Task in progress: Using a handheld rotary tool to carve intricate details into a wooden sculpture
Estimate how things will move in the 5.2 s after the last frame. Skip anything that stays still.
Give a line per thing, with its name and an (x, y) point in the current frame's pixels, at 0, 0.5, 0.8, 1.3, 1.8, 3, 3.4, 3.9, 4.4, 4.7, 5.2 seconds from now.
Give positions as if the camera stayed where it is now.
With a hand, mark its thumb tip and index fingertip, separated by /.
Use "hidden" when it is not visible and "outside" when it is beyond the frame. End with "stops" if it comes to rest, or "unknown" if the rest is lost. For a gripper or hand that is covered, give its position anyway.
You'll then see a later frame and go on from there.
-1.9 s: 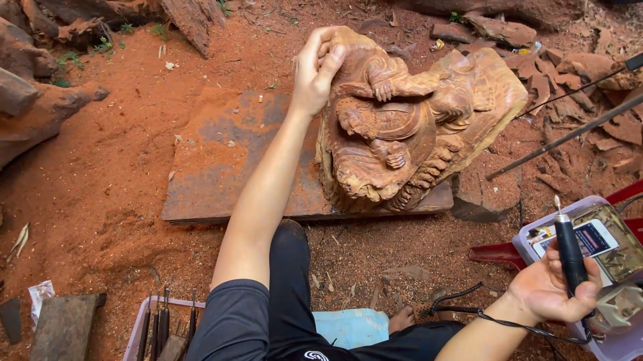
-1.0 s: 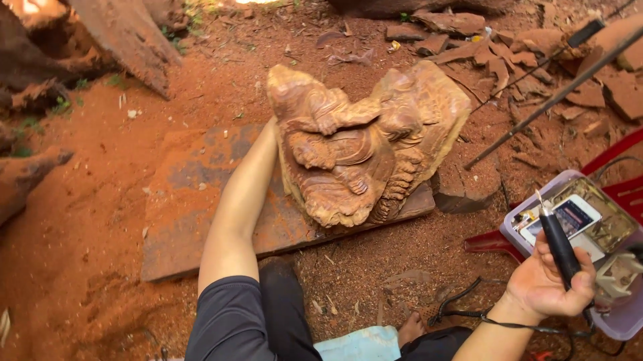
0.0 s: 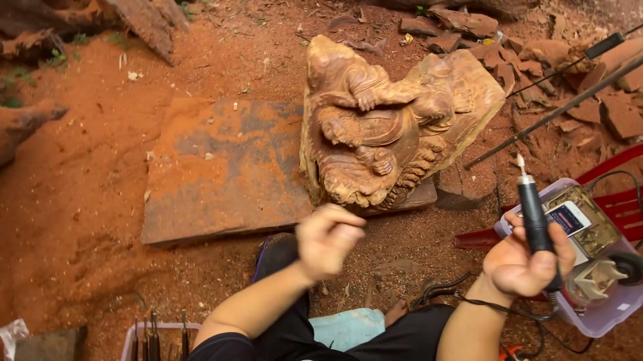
black handheld rotary carving tool: (535, 226) (403, 206) (385, 182) (383, 178) (382, 177) (378, 176) (374, 178) (384, 179) (382, 176) (374, 190) (380, 182)
left hand: (356, 225)/(362, 226) (399, 191)/(411, 180) (382, 171)/(392, 166) (382, 166)/(392, 164) (379, 165)/(390, 163) (372, 166)/(386, 163) (367, 165)/(382, 162) (380, 167)/(394, 165) (376, 166)/(390, 163) (374, 172)/(389, 173) (384, 169)/(395, 171)
right hand: (545, 253)/(555, 231) (385, 219)/(410, 202) (366, 195)/(388, 178) (363, 189)/(382, 170) (363, 188)/(380, 169) (359, 190)/(374, 170) (356, 195)/(370, 173) (364, 192)/(379, 174) (362, 190)/(375, 171) (352, 216)/(385, 188) (362, 198)/(379, 181)

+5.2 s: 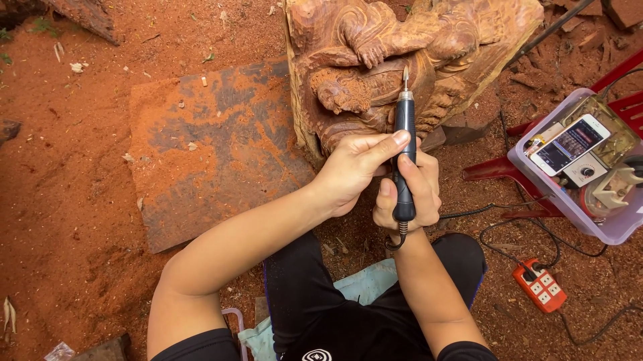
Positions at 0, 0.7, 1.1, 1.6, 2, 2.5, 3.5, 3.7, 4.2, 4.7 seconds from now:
black handheld rotary carving tool: (404, 153) (400, 153) (396, 152) (403, 152) (406, 147) (400, 146) (389, 151) (388, 153) (407, 148) (398, 151)
left hand: (405, 136)/(416, 135) (400, 136)/(411, 133) (393, 134)/(408, 129) (402, 137)/(416, 134) (402, 134)/(416, 132) (398, 132)/(412, 126) (385, 136)/(400, 134) (380, 141)/(395, 137) (407, 133)/(420, 131) (395, 136)/(409, 131)
right hand: (388, 179)/(404, 155) (383, 178)/(395, 156) (380, 180)/(389, 159) (384, 179)/(395, 159) (387, 172)/(398, 153) (383, 173)/(391, 155) (377, 179)/(380, 161) (378, 182)/(379, 164) (388, 174)/(400, 155) (380, 179)/(387, 160)

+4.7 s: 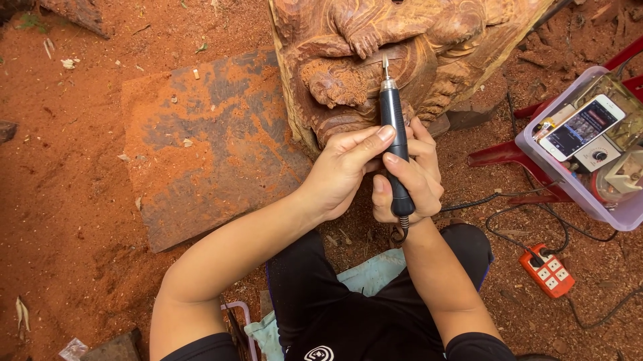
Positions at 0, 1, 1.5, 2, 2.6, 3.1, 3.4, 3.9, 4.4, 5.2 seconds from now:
black handheld rotary carving tool: (396, 146) (549, 188) (565, 192) (555, 184) (554, 182) (596, 179) (599, 165) (551, 125) (536, 120) (535, 122)
left hand: (393, 130)/(408, 124) (422, 234)/(427, 232) (403, 283)/(403, 266) (388, 271)/(391, 259) (388, 275)/(389, 261) (505, 203)/(509, 180) (566, 164)/(583, 162) (508, 101)/(539, 82) (495, 98)/(528, 81) (496, 96)/(530, 82)
right hand: (378, 177)/(384, 157) (528, 207)/(540, 188) (555, 211)/(563, 192) (554, 203)/(561, 184) (554, 201)/(559, 182) (603, 209)/(612, 188) (628, 193)/(614, 163) (567, 164)/(559, 133) (543, 155)/(536, 128) (535, 162)/(530, 133)

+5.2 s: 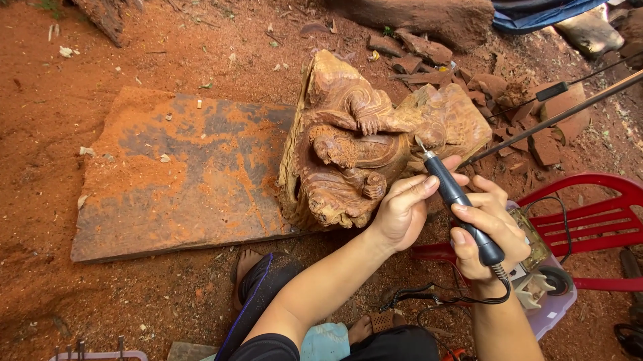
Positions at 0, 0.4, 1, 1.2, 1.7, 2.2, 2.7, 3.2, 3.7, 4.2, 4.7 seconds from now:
black handheld rotary carving tool: (459, 205) (460, 204) (456, 204) (454, 202) (458, 201) (452, 197) (465, 203) (464, 203) (469, 204) (474, 204) (482, 199)
left hand: (437, 181)/(459, 179) (438, 179)/(461, 180) (432, 178)/(456, 179) (430, 175)/(455, 177) (432, 176)/(454, 162) (428, 171)/(453, 168) (438, 181)/(459, 180) (437, 182)/(457, 182) (442, 183)/(461, 182) (448, 185)/(464, 181) (455, 183)/(468, 183)
right hand: (457, 231)/(455, 210) (455, 229)/(453, 211) (452, 225)/(450, 207) (448, 223)/(447, 204) (455, 224)/(452, 203) (446, 218)/(444, 199) (467, 225)/(466, 203) (465, 225)/(464, 204) (472, 226)/(469, 205) (482, 225)/(479, 206) (493, 222)/(490, 201)

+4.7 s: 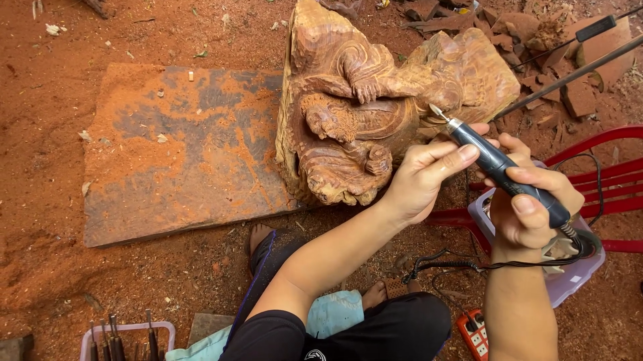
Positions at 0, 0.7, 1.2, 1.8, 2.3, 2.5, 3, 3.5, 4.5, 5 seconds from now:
black handheld rotary carving tool: (504, 171) (504, 170) (494, 170) (496, 172) (502, 172) (499, 177) (491, 203) (472, 200) (466, 167) (462, 167)
left hand: (472, 154)/(487, 152) (472, 153)/(488, 143) (462, 153)/(480, 148) (465, 152)/(485, 148) (473, 149)/(495, 143) (472, 159)/(486, 160) (495, 174)/(525, 164) (482, 187)/(495, 178) (470, 150)/(489, 164) (467, 146)/(483, 155)
right hand: (516, 198)/(514, 173) (517, 198)/(512, 174) (508, 194)/(503, 170) (504, 200)/(504, 179) (507, 202)/(507, 179) (508, 208)/(508, 183) (467, 230)/(485, 207) (466, 219)/(476, 204) (452, 177)/(469, 152) (446, 175)/(467, 151)

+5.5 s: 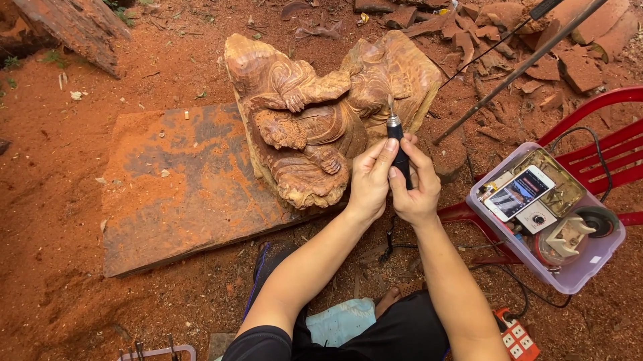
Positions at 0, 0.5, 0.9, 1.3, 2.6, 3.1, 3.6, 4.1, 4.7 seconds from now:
black handheld rotary carving tool: (399, 155) (397, 158) (409, 199) (430, 210) (387, 176) (385, 174) stops
left hand: (396, 139)/(410, 134) (397, 142)/(409, 133) (412, 194)/(422, 186) (409, 220)/(416, 208) (384, 162)/(399, 163) (383, 162)/(401, 159) stops
right hand: (393, 167)/(405, 142) (392, 169)/(406, 144) (399, 219)/(422, 192) (417, 216)/(423, 202) (380, 195)/(398, 158) (380, 194)/(395, 157) (380, 192)/(394, 155) (378, 195)/(394, 160) (378, 196)/(393, 162)

